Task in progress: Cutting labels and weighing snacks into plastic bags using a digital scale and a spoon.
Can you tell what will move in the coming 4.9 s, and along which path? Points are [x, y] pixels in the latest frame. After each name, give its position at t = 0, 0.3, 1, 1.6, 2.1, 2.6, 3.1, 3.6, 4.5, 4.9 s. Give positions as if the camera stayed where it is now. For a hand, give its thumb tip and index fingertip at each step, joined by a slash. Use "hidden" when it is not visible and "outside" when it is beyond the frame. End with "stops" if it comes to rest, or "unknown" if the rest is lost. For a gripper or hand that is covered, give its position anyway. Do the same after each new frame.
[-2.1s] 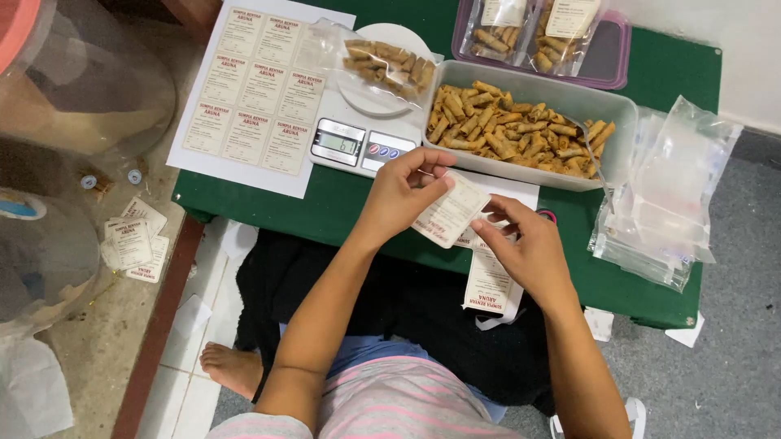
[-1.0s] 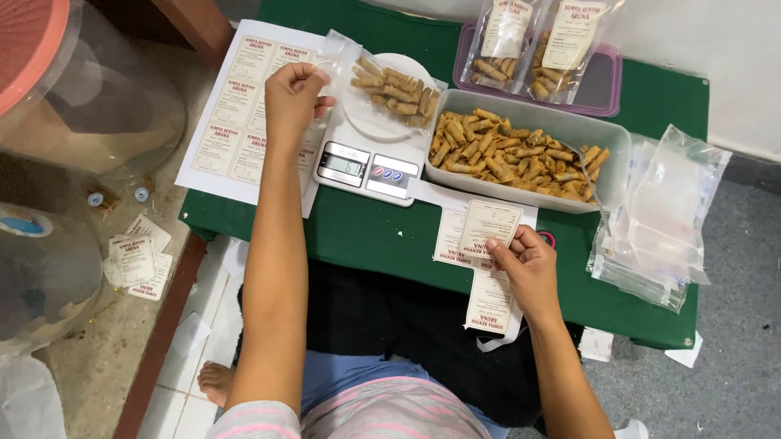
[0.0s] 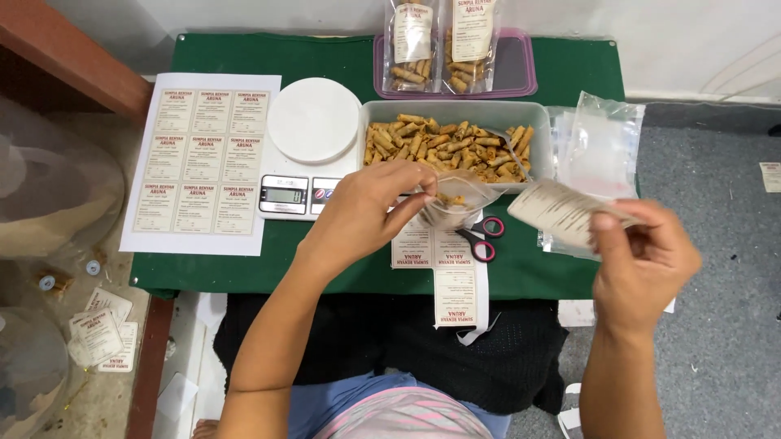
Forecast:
cream paper product label: [566, 212] [494, 184] [497, 175] [507, 173] [537, 180] [515, 189] [500, 196] [487, 203] [474, 196] [477, 191]
clear zip bag of snack rolls: [458, 199] [462, 198] [472, 196] [481, 184] [479, 185] [468, 191] [464, 196] [456, 199] [449, 196] [450, 191]
left hand: [428, 197]/[429, 194] [433, 192]/[435, 189] [463, 187]/[468, 163] [462, 178]/[458, 127] [423, 205]/[423, 170] [417, 197]/[415, 173] [420, 200]/[419, 176] [423, 217]/[417, 178] [417, 216]/[415, 180] [415, 208]/[413, 176]
right hand: [600, 211]/[612, 207] [542, 168]/[532, 165] [499, 150]/[521, 178] [508, 176]/[501, 173] [541, 178]/[540, 164] [556, 166]/[532, 158] [517, 199]/[515, 198] [490, 216]/[496, 200] [477, 213]/[485, 202] [477, 201]/[482, 199]

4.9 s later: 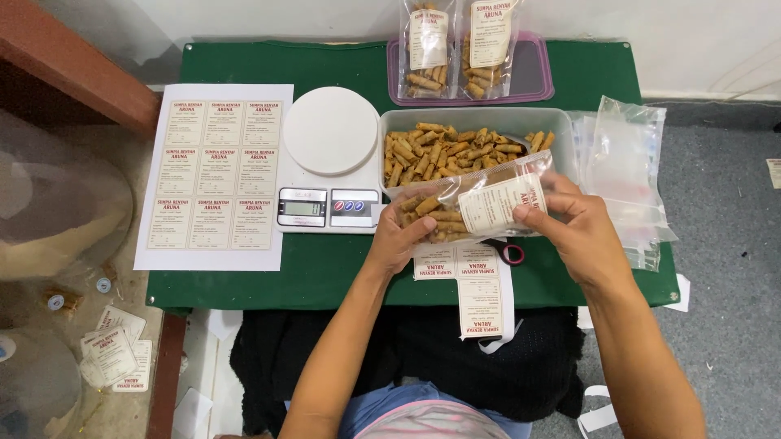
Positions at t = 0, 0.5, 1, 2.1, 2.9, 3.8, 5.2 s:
cream paper product label: [502, 202] [509, 203] [511, 200] [511, 199] [498, 209] [499, 208] [501, 218]
left hand: [437, 220]/[432, 186] [442, 227]/[436, 194] [438, 223]/[436, 197] [441, 224]/[437, 199] [442, 229]/[431, 202] stops
right hand: [504, 214]/[508, 211] [512, 209]/[516, 203] [554, 190]/[551, 185] [538, 195]/[538, 185] [527, 212]/[529, 199] [524, 209]/[530, 196] [512, 233]/[513, 216]

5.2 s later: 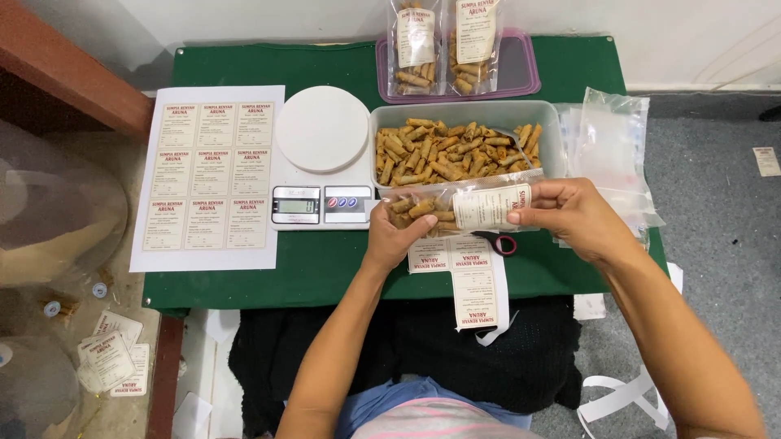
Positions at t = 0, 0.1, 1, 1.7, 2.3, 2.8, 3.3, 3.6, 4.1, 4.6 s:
cream paper product label: [492, 207] [492, 207] [484, 200] [481, 201] [486, 197] [438, 200] [435, 203] [421, 189] [443, 188] [455, 196]
clear zip bag of snack rolls: [465, 206] [463, 206] [464, 202] [467, 203] [470, 198] [425, 189] [424, 193] [409, 181] [426, 174] [438, 179]
black and pink scissors: [492, 238] [492, 238] [492, 238] [492, 238] [492, 238] [492, 238] [497, 238] [537, 240] [510, 227] [500, 221]
left hand: [437, 222]/[421, 197] [437, 218]/[420, 198] [436, 222]/[421, 190] [432, 219]/[418, 190] [413, 226]/[413, 178] [380, 200]/[382, 175] [380, 205]/[381, 181] [370, 198]/[375, 173] [391, 186]/[389, 164] [407, 189]/[403, 163]
right hand: [502, 220]/[502, 204] [502, 217]/[502, 203] [510, 223]/[516, 203] [517, 210]/[522, 194] [526, 207]/[526, 193] [522, 227]/[522, 216] [513, 246]/[503, 222] [560, 273]/[553, 242] [539, 249]/[533, 221] [524, 239]/[516, 214]

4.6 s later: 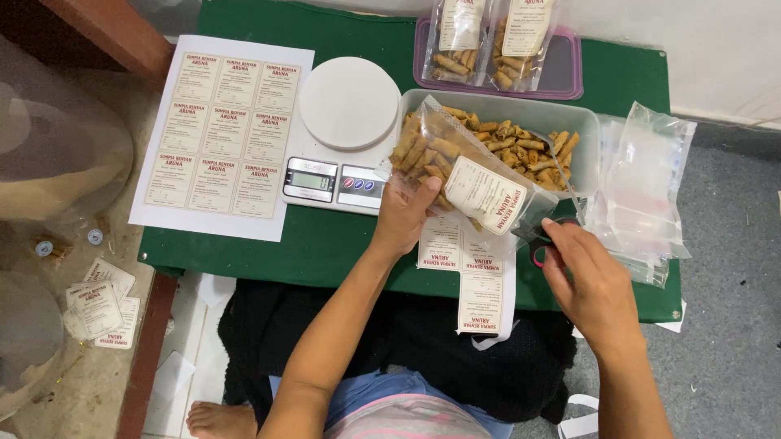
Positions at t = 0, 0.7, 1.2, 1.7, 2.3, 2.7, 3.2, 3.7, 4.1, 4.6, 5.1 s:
cream paper product label: [486, 195] [495, 206] [491, 198] [491, 196] [489, 199] [486, 200] [489, 202] [497, 200] [497, 196] [474, 187] [457, 188]
clear zip bag of snack rolls: [470, 174] [478, 189] [476, 188] [476, 190] [476, 191] [475, 191] [481, 189] [482, 191] [482, 191] [462, 186] [451, 186]
black and pink scissors: [531, 228] [547, 231] [547, 223] [544, 222] [543, 221] [539, 222] [541, 223] [546, 225] [561, 226] [561, 218] [589, 231]
left hand: [437, 180]/[434, 151] [446, 187]/[448, 170] [438, 181]/[433, 160] [436, 183]/[431, 164] [437, 184]/[432, 168] [442, 187]/[436, 170] [448, 187]/[440, 176] [439, 184]/[444, 167] [445, 188]/[441, 169] [432, 187]/[423, 167] [418, 188]/[410, 171]
right hand: [550, 251]/[547, 224] [567, 253]/[570, 230] [578, 247]/[573, 225] [572, 240]/[569, 216] [565, 243]/[567, 216] [564, 242]/[564, 224] [565, 247]/[568, 235] [563, 249]/[567, 236] [581, 250]/[586, 232] [599, 248]/[605, 233] [634, 260]/[635, 251]

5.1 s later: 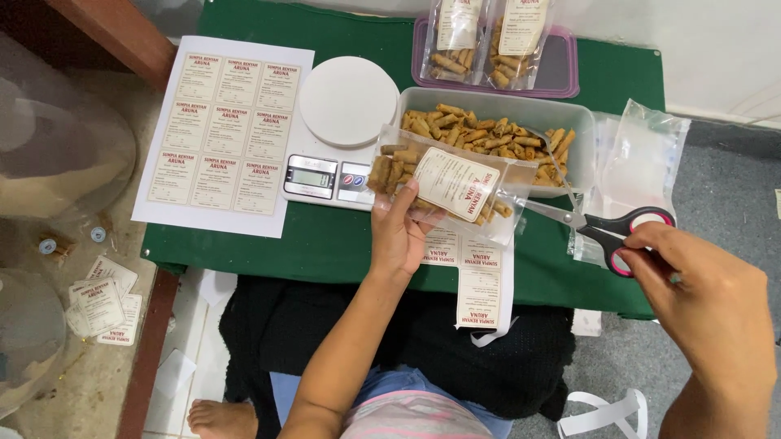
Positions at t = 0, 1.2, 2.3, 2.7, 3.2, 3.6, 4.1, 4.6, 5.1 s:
cream paper product label: [455, 185] [452, 185] [430, 180] [472, 190] [481, 218] [479, 232] stops
clear zip bag of snack rolls: [449, 183] [449, 183] [432, 179] [473, 187] [499, 208] [487, 216] stops
black and pink scissors: [583, 224] [575, 219] [496, 231] [502, 234] [513, 242] stops
left hand: [416, 185]/[409, 168] [416, 187]/[408, 166] [403, 181]/[398, 174] [421, 189]/[431, 178] [431, 213]/[434, 167] [473, 225]/[469, 185] [486, 218]/[478, 202] [491, 225]/[493, 213] [490, 225]/[490, 204]
right hand: [629, 254]/[630, 245] [620, 249]/[622, 241] [515, 238]/[509, 233] [508, 236]/[507, 217] [547, 229]/[543, 217] [513, 230]/[537, 189] [495, 221]/[511, 203] [495, 221]/[501, 208] [494, 222]/[505, 214]

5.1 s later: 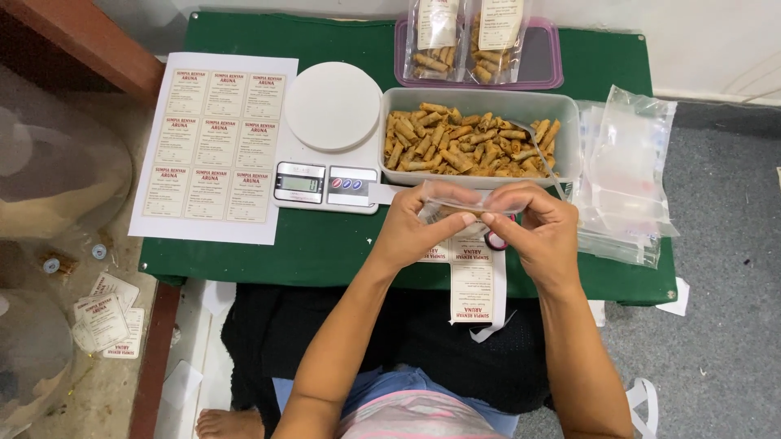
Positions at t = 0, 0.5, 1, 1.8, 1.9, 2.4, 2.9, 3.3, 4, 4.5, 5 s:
cream paper product label: [468, 229] [468, 230] [471, 225] [474, 224] [472, 225] [468, 225] [460, 229] [461, 229] [474, 230] [467, 237] [470, 28]
clear zip bag of snack rolls: [471, 210] [473, 208] [475, 206] [477, 210] [476, 208] [472, 208] [466, 210] [469, 210] [478, 217] [473, 222] [472, 22]
left hand: [473, 220]/[472, 199] [481, 214]/[480, 195] [477, 205]/[477, 195] [461, 204]/[461, 195] [461, 204]/[461, 195] [459, 203]/[461, 204] [445, 209]/[445, 206] [448, 204]/[448, 207] [460, 213]/[460, 208] [454, 239]/[442, 213] [447, 61]/[448, 16]
right hand: [479, 216]/[489, 208] [483, 206]/[488, 191] [482, 200]/[488, 188] [492, 204]/[500, 215] [493, 205]/[501, 216] [473, 211]/[481, 199] [466, 213]/[475, 206] [470, 211]/[478, 206] [500, 217]/[506, 214] [472, 244]/[489, 229] [486, 61]/[497, 56]

